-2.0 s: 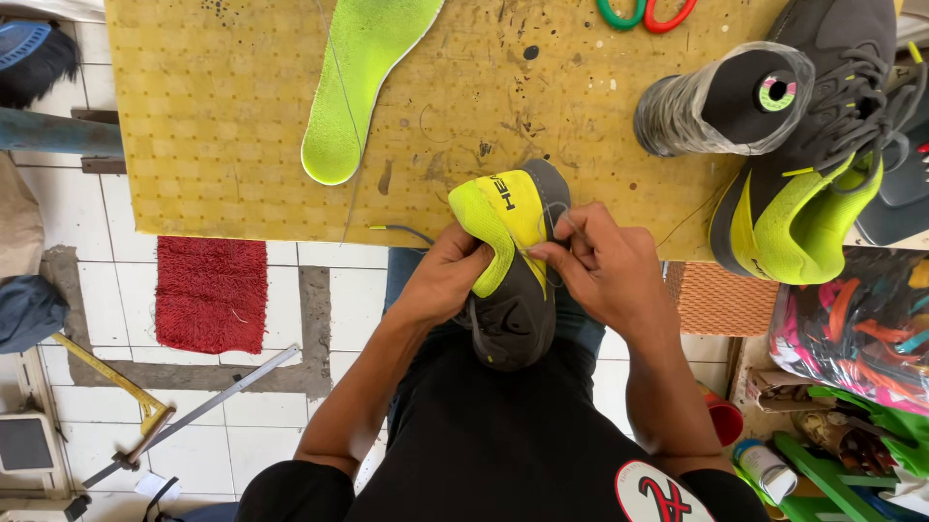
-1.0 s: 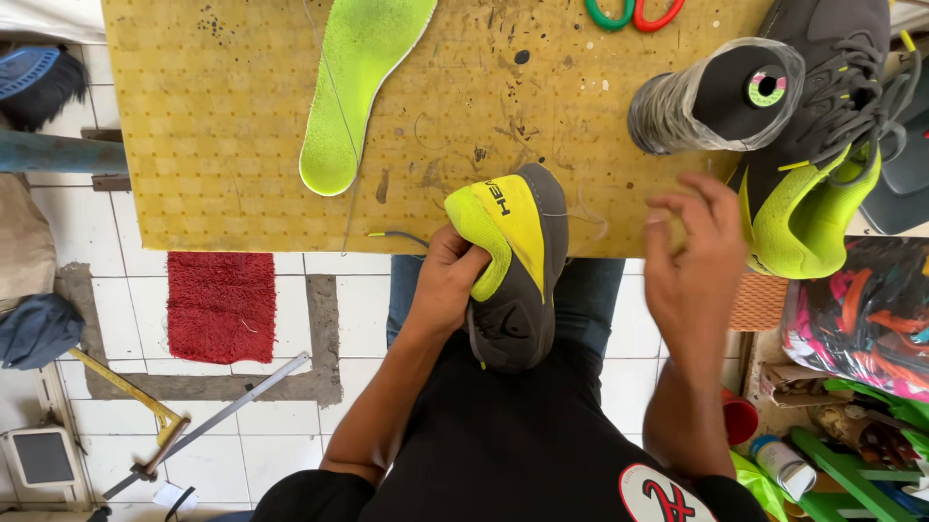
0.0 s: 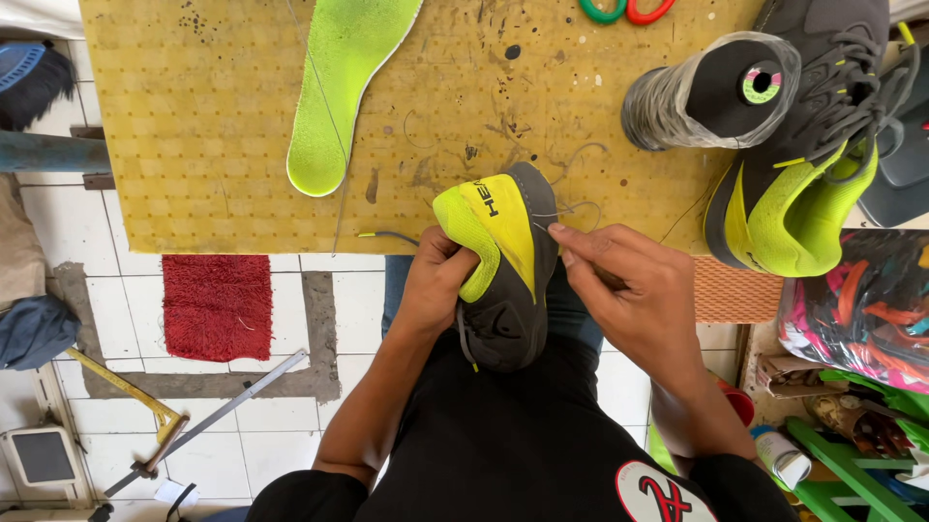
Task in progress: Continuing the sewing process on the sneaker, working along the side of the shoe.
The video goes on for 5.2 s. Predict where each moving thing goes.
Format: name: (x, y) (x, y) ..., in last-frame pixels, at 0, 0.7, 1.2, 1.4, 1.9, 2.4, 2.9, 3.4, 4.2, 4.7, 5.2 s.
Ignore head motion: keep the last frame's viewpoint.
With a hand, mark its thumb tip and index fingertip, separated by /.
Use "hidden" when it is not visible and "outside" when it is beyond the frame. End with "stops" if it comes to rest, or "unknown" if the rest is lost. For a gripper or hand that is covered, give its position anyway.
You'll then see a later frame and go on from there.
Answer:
sewing awl: (588, 258) (584, 241) (568, 223) (576, 223) (572, 224) (567, 225) (563, 226) (565, 241) (706, 245) (599, 240) hidden
grey sewing thread: (578, 207) (578, 207) hidden hidden hidden hidden (547, 208) (542, 217) (564, 212) (539, 205) (546, 201)
left hand: (487, 250)/(507, 239) (497, 247)/(509, 252) (496, 251)/(516, 244) (491, 257)/(464, 278) (480, 256)/(485, 272) (494, 245)/(493, 265) (480, 239)/(501, 234) (465, 241)/(500, 251) (473, 244)/(474, 272) (464, 242)/(450, 275) (468, 242)/(453, 272)
right hand: (570, 251)/(550, 239) (575, 246)/(557, 234) (554, 224)/(570, 230) (561, 231)/(577, 225) (572, 236)/(587, 225) (558, 228)/(570, 224) (558, 230)/(586, 240) (586, 248)/(574, 261) (662, 265)/(632, 199) (615, 248)/(591, 289) (756, 257)/(752, 296)

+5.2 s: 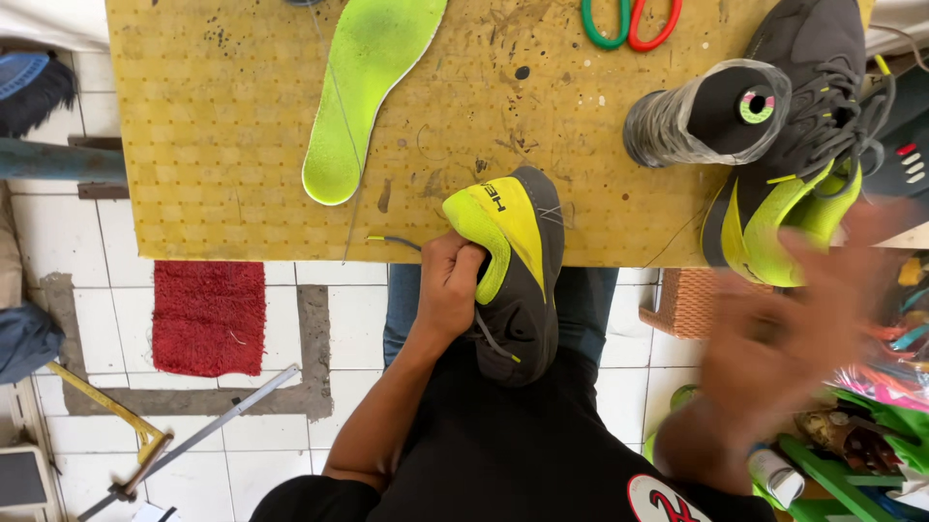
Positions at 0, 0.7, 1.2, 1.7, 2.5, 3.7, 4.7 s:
sewing awl: hidden hidden hidden hidden hidden (597, 249) (570, 221)
grey sewing thread: (553, 215) (541, 222) (547, 210) (547, 222) (579, 209) (569, 205) hidden
left hand: (479, 252)/(464, 280) (305, 278)/(316, 307) (489, 257)/(505, 224) (497, 249)/(517, 223) (490, 246)/(516, 239) (494, 242)/(515, 233) (492, 242)/(515, 231)
right hand: (753, 268)/(750, 305) (525, 246)/(581, 279) (529, 243)/(552, 202) (529, 247)/(565, 249) (660, 207)/(669, 185) (572, 245)/(562, 238) (564, 225)/(575, 240)

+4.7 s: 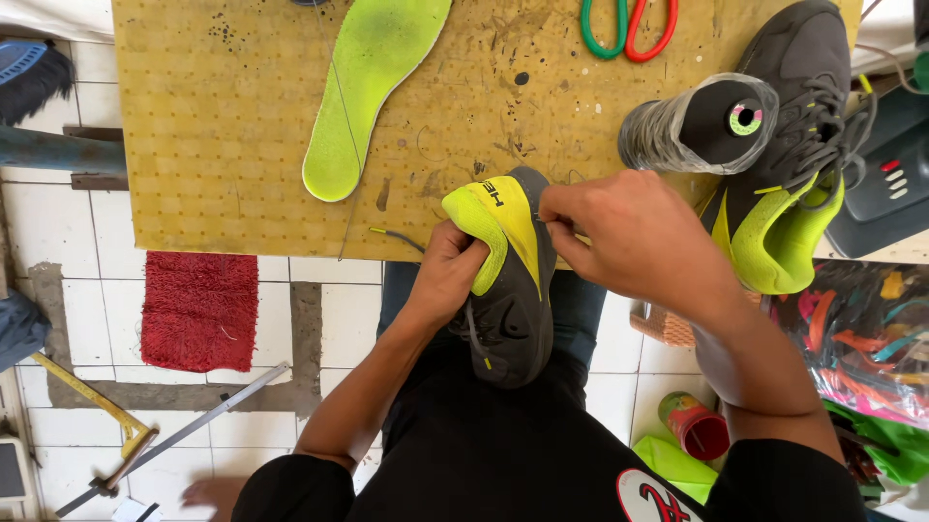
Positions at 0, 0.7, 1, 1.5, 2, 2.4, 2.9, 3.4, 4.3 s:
sewing awl: (563, 225) hidden hidden hidden hidden (586, 221) (592, 238) (591, 245) (589, 258)
grey sewing thread: hidden hidden hidden hidden hidden (565, 205) (563, 207) (578, 232) (559, 221)
left hand: (487, 244)/(510, 234) (477, 288)/(483, 290) (491, 261)/(498, 255) (512, 253)/(532, 231) (491, 255)/(520, 253) (484, 237)/(504, 248) (487, 241)/(487, 283) (480, 241)/(494, 207) (470, 237)/(486, 277)
right hand: (558, 229)/(567, 244) (581, 228)/(578, 237) (569, 228)/(574, 243) (572, 229)/(586, 241) (576, 233)/(585, 245) (583, 222)/(612, 238) (574, 230)/(564, 246) (627, 237)/(616, 253) (590, 271)/(593, 298)

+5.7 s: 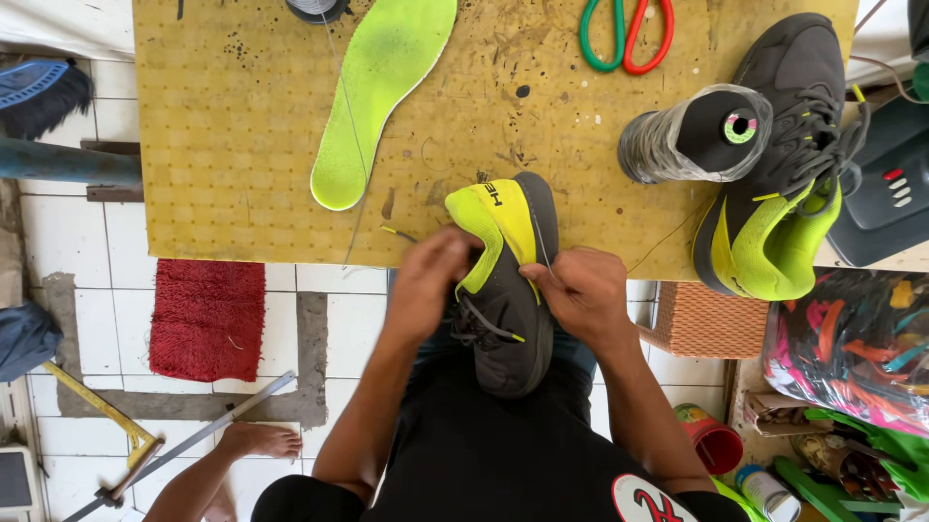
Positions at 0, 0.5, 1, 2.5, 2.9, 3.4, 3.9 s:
sewing awl: hidden hidden hidden (587, 264) (592, 260) (590, 260) (585, 235)
grey sewing thread: (540, 236) (552, 230) (549, 238) (557, 216) (557, 216) (557, 216) hidden
left hand: (459, 250)/(480, 247) (496, 256)/(516, 226) (496, 254)/(519, 235) (531, 271)/(513, 260) (527, 274)/(517, 252) (530, 273)/(516, 257) (521, 269)/(528, 243)
right hand: (524, 273)/(571, 304) (532, 273)/(576, 260) (528, 271)/(584, 304) (569, 258)/(551, 241) (576, 253)/(551, 235) (576, 253)/(549, 239) (564, 240)/(550, 235)

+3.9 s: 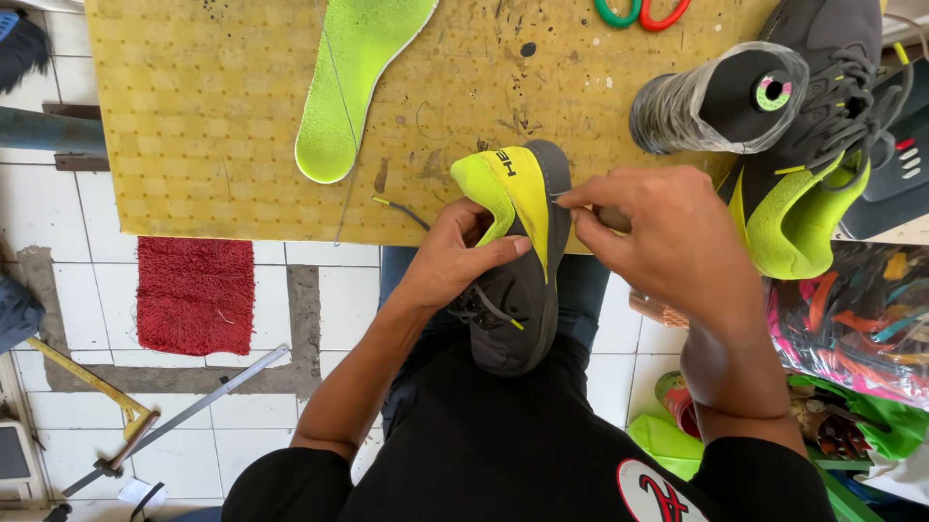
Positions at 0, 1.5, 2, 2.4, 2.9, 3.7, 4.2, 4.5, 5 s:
grey and neon yellow sneaker: (512, 257) (522, 264) (531, 265) (529, 260) stops
grey sewing thread: hidden hidden hidden hidden (572, 189) (591, 191) (575, 186) (568, 187) (567, 196)
left hand: (529, 250)/(536, 221) (506, 220)/(538, 203) (517, 230)/(537, 255) (516, 224)/(542, 222) (494, 226)/(502, 260) (502, 224)/(508, 242) (498, 221)/(502, 241) (495, 221)/(481, 253) (488, 211)/(482, 262)
right hand: (578, 219)/(562, 213) (590, 214)/(607, 226) (591, 205)/(602, 219) (585, 204)/(579, 205) (613, 202)/(600, 205) (636, 218)/(625, 208) (597, 191)/(592, 184) (591, 189)/(589, 196) (786, 288)/(773, 299)

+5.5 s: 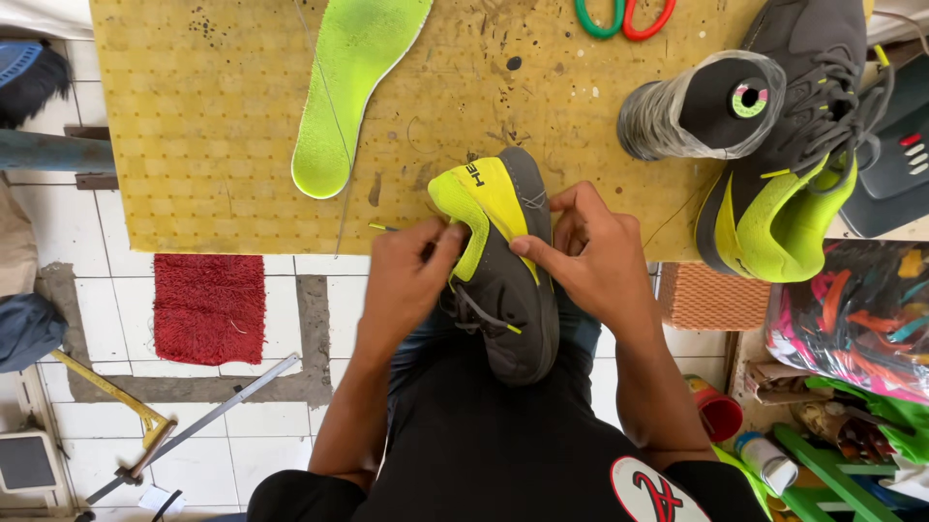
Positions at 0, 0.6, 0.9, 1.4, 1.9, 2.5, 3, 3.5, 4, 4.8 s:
grey and neon yellow sneaker: (507, 264) (509, 265) (513, 264) (509, 264) (511, 266) (510, 265) (510, 262) (510, 263) (512, 269) (527, 268)
sewing awl: hidden hidden hidden hidden hidden (590, 247) (592, 241) (581, 213) (578, 210) (591, 216)
grey sewing thread: (536, 200) (543, 210) (547, 214) (541, 215) (554, 197) (555, 190) (555, 190) hidden hidden hidden
left hand: (459, 239)/(453, 269) (470, 226)/(493, 210) (492, 239)/(511, 201) (496, 235)/(515, 220) (484, 227)/(508, 209) (493, 234)/(516, 208) (494, 232)/(516, 205) (494, 229)/(513, 198) (489, 238)/(511, 221) (514, 241)/(540, 214)
right hand: (512, 254)/(552, 221) (525, 250)/(537, 201) (525, 251)/(567, 236) (519, 249)/(556, 244) (639, 187)/(667, 186) (563, 239)/(548, 225) (570, 233)/(547, 224) (559, 216)/(553, 220) (558, 217)/(568, 221) (577, 220)/(594, 226)

